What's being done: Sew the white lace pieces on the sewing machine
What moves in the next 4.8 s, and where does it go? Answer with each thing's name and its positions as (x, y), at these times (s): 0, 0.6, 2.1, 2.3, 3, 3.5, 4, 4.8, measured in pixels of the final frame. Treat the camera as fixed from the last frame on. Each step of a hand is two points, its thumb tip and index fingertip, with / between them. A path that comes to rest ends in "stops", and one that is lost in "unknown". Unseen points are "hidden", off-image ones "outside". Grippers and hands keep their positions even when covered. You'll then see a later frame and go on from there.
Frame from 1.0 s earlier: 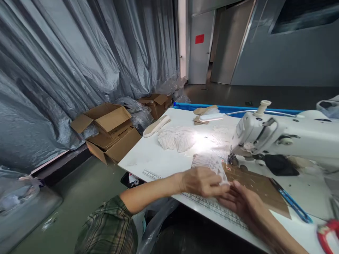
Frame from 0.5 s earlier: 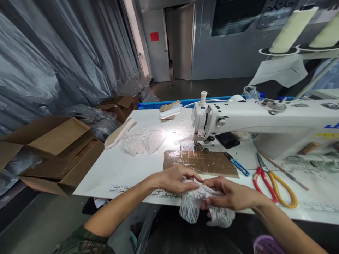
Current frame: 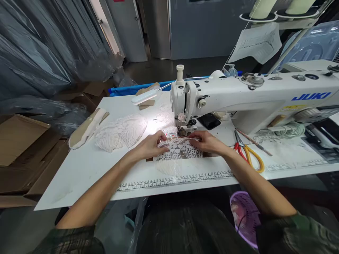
white lace piece: (179, 151) (180, 147) (170, 147) (169, 148) (169, 148) (171, 150) (174, 148) (175, 147)
left hand: (168, 149)/(164, 143) (175, 152)/(174, 144) (170, 144)/(163, 137) (171, 145)/(163, 137) (165, 143)/(162, 136) (175, 148)/(177, 142) (176, 143)/(179, 136) (176, 143)/(179, 140)
right hand: (189, 143)/(187, 141) (189, 134)/(189, 137) (185, 147)/(177, 144) (185, 152)/(177, 151) (184, 153)/(177, 151) (184, 153)/(176, 150) (185, 148)/(176, 145) (186, 147)/(177, 145)

